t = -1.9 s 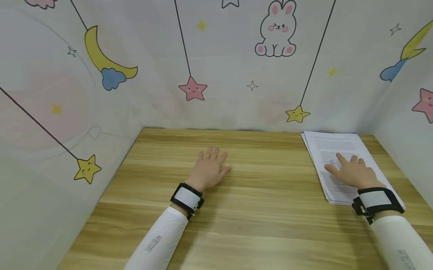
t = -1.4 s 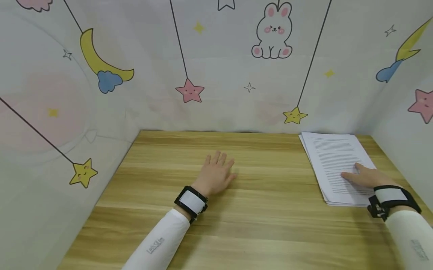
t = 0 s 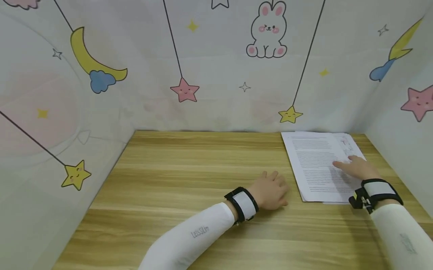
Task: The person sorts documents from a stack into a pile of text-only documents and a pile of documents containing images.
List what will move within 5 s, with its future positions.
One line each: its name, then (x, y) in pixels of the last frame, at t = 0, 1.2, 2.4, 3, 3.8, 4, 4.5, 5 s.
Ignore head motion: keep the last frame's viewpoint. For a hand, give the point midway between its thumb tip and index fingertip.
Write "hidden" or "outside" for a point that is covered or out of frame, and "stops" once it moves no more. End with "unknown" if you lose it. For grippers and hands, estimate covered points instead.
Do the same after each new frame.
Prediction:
text-only printed sheet: (319, 164) (315, 163) (309, 168) (305, 164) (309, 161) (305, 157) (266, 153) (244, 152)
left hand: (285, 194) (298, 200) (296, 199) (296, 200) (288, 187) (277, 172) (247, 157) (234, 152)
right hand: (336, 161) (335, 158) (330, 160) (319, 157) (314, 155) (308, 147) (271, 142) (256, 145)

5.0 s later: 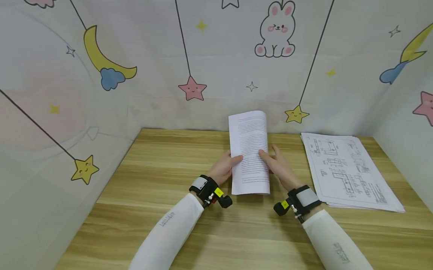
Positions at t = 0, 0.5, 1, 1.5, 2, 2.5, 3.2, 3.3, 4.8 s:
text-only printed sheet: (250, 152) (238, 147) (218, 159) (203, 163) (190, 160) stops
technical drawing sheet: (346, 170) (346, 170) (346, 170) (346, 170) (346, 170) (346, 170) (346, 170) (346, 170) (335, 167)
left hand: (240, 152) (220, 144) (196, 153) (180, 157) (165, 157) (163, 165) (203, 156) (209, 157) (283, 190)
right hand: (262, 145) (252, 147) (235, 155) (221, 158) (211, 162) (207, 164) (252, 154) (261, 153) (330, 162)

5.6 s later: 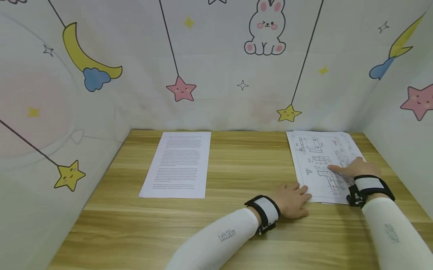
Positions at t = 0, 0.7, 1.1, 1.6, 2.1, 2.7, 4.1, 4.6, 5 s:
technical drawing sheet: (327, 165) (325, 164) (324, 165) (317, 156) (277, 151) (258, 154) (254, 165) stops
right hand: (338, 168) (336, 169) (343, 165) (332, 150) (292, 145) (278, 150) (271, 166) (272, 168) (277, 168)

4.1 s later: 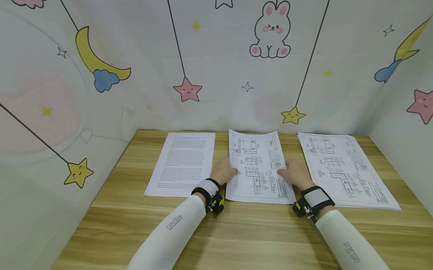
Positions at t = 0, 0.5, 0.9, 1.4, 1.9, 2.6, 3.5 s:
left hand: (230, 166) (229, 171) (230, 171) (248, 165) (271, 177) (299, 198) (317, 210)
right hand: (275, 168) (276, 170) (281, 169) (312, 161) (346, 167) (344, 173) (348, 178)

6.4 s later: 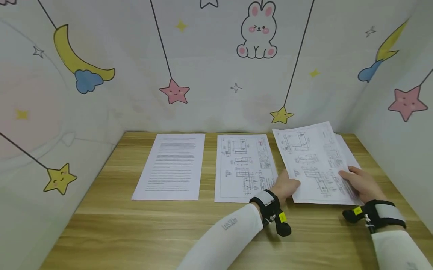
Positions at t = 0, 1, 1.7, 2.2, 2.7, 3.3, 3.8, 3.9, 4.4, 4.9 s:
technical drawing sheet: (316, 163) (280, 151) (254, 161) (247, 164) stops
text-only printed sheet: (346, 151) (346, 151) (346, 151) (346, 151) (346, 151) (346, 151) (346, 151) (346, 151) (346, 151) (327, 173)
left hand: (296, 175) (254, 156) (226, 158) (223, 166) (224, 169) (221, 175) (220, 176) (220, 175) (238, 168) (267, 181)
right hand: (340, 168) (299, 146) (275, 147) (265, 157) (264, 160) (265, 164) (267, 167) (271, 166) (300, 158) (305, 163)

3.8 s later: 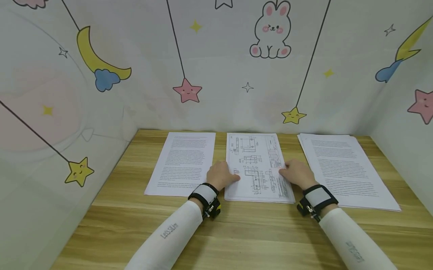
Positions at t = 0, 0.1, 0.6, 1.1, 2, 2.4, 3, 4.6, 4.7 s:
left hand: (230, 175) (230, 174) (249, 167) (277, 181) (310, 207) (320, 213) unknown
right hand: (278, 167) (282, 166) (312, 159) (317, 164) (320, 170) (341, 169) (349, 170) (365, 171) unknown

